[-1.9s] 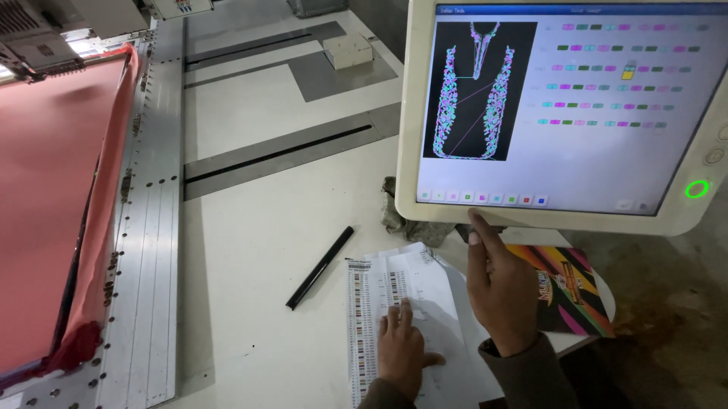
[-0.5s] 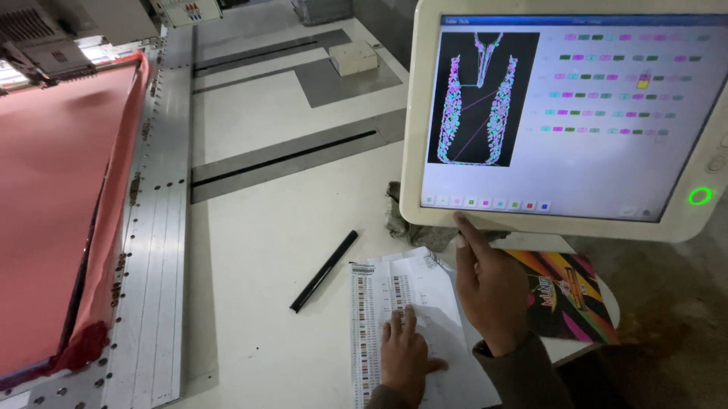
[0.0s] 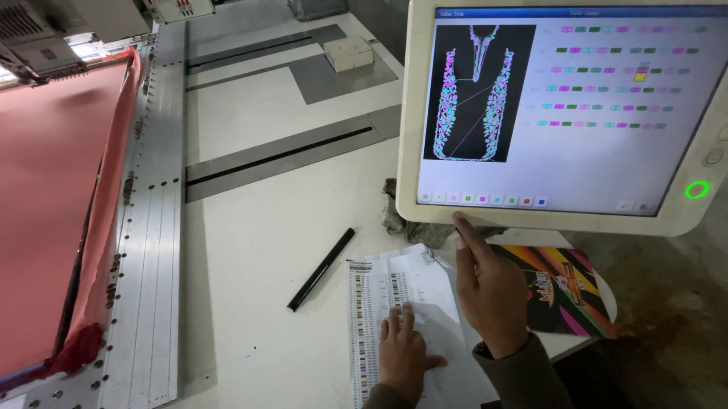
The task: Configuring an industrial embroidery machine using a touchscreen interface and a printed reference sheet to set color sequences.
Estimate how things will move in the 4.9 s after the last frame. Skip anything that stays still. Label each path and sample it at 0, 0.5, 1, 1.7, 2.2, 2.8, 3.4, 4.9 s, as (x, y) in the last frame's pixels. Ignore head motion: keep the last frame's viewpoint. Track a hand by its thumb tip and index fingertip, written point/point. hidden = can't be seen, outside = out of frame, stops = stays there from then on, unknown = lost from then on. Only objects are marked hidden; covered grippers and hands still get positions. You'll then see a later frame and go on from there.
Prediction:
left hand: (444, 361)/(417, 342) (445, 361)/(417, 343) (443, 359)/(417, 343) (445, 360)/(418, 344) (444, 361)/(414, 340) (445, 363)/(416, 346) (448, 368)/(416, 344) (420, 348)/(411, 332)
right hand: (462, 247)/(461, 216) (460, 246)/(459, 215) (429, 233)/(427, 202) (466, 248)/(465, 219) (464, 250)/(464, 218) (464, 251)/(465, 220) (465, 247)/(467, 215) (459, 254)/(466, 218)

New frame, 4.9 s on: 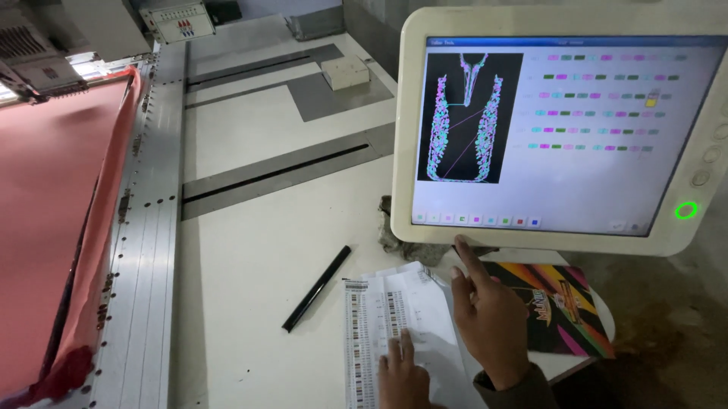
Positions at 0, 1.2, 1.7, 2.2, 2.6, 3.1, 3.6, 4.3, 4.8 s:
left hand: (418, 369)/(409, 352) (439, 402)/(416, 388) (423, 368)/(415, 374) (428, 373)/(417, 383) (425, 369)/(415, 374) (429, 377)/(416, 380) (435, 397)/(414, 380) (435, 398)/(414, 380) (424, 371)/(416, 378)
right hand: (455, 275)/(462, 238) (469, 271)/(469, 250) (469, 269)/(467, 249) (483, 263)/(486, 243) (475, 263)/(478, 242) (472, 266)/(476, 246) (471, 266)/(479, 244) (480, 258)/(482, 233) (472, 263)/(477, 239)

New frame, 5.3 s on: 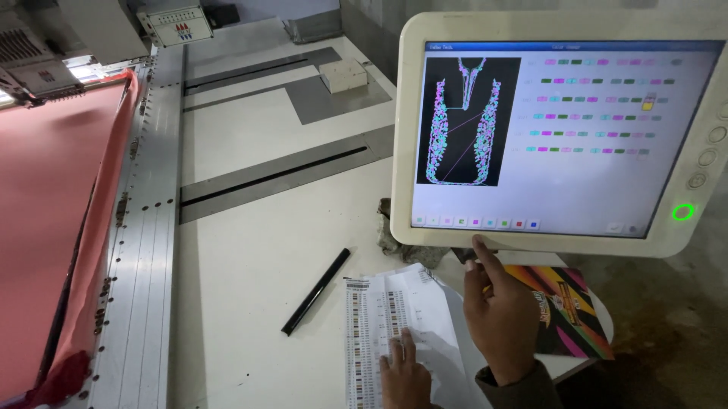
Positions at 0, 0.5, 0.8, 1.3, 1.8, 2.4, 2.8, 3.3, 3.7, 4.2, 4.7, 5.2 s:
left hand: (431, 390)/(413, 382) (423, 369)/(414, 368) (435, 404)/(415, 382) (422, 371)/(414, 372) (436, 401)/(415, 384) (425, 371)/(415, 373) (432, 396)/(414, 389) (424, 372)/(415, 379) outside/(415, 379) outside/(416, 377) outside/(413, 382) outside/(414, 383)
right hand: (469, 267)/(478, 241) (469, 266)/(475, 242) (468, 267)/(477, 242) (469, 269)/(478, 241) (479, 261)/(478, 240) (472, 265)/(476, 240) (494, 255)/(493, 228) (475, 267)/(478, 241) (475, 269)/(478, 244) (471, 273)/(477, 245) (487, 267)/(486, 239) (485, 258)/(481, 229)

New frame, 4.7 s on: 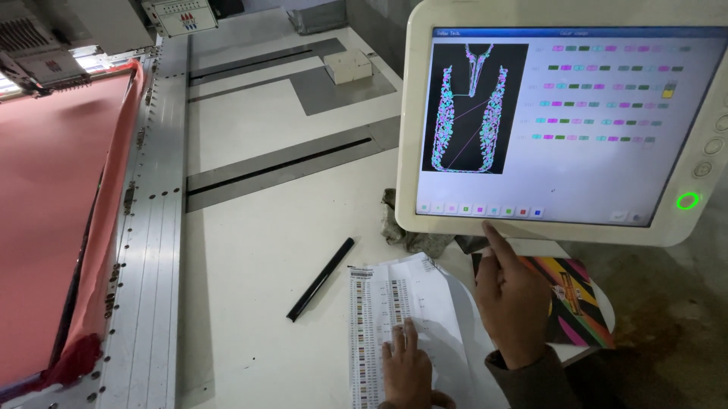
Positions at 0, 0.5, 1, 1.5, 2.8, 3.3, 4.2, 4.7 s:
left hand: (448, 401)/(416, 367) (440, 394)/(416, 369) (451, 405)/(417, 367) (454, 408)/(419, 363) (450, 408)/(415, 359) outside/(416, 354) stops
right hand: (491, 253)/(490, 226) (489, 243)/(486, 215) (478, 252)/(478, 223) (479, 250)/(479, 224) (454, 247)/(455, 219) (458, 256)/(460, 224) (482, 244)/(480, 218) (475, 250)/(477, 222)

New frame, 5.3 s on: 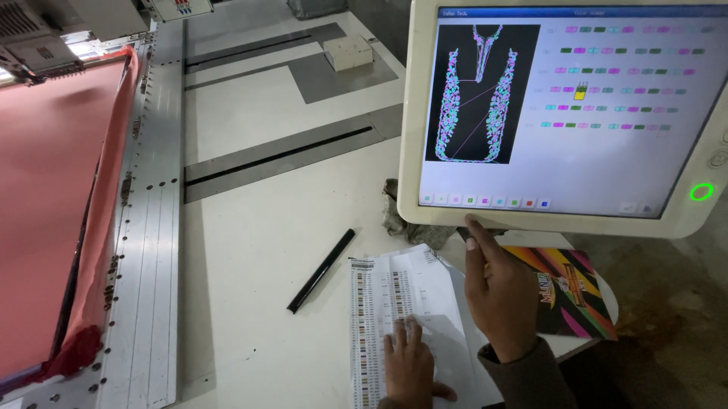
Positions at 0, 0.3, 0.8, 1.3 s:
left hand: (455, 401)/(418, 340) (456, 401)/(419, 342) (431, 365)/(424, 374) (443, 397)/(420, 372)

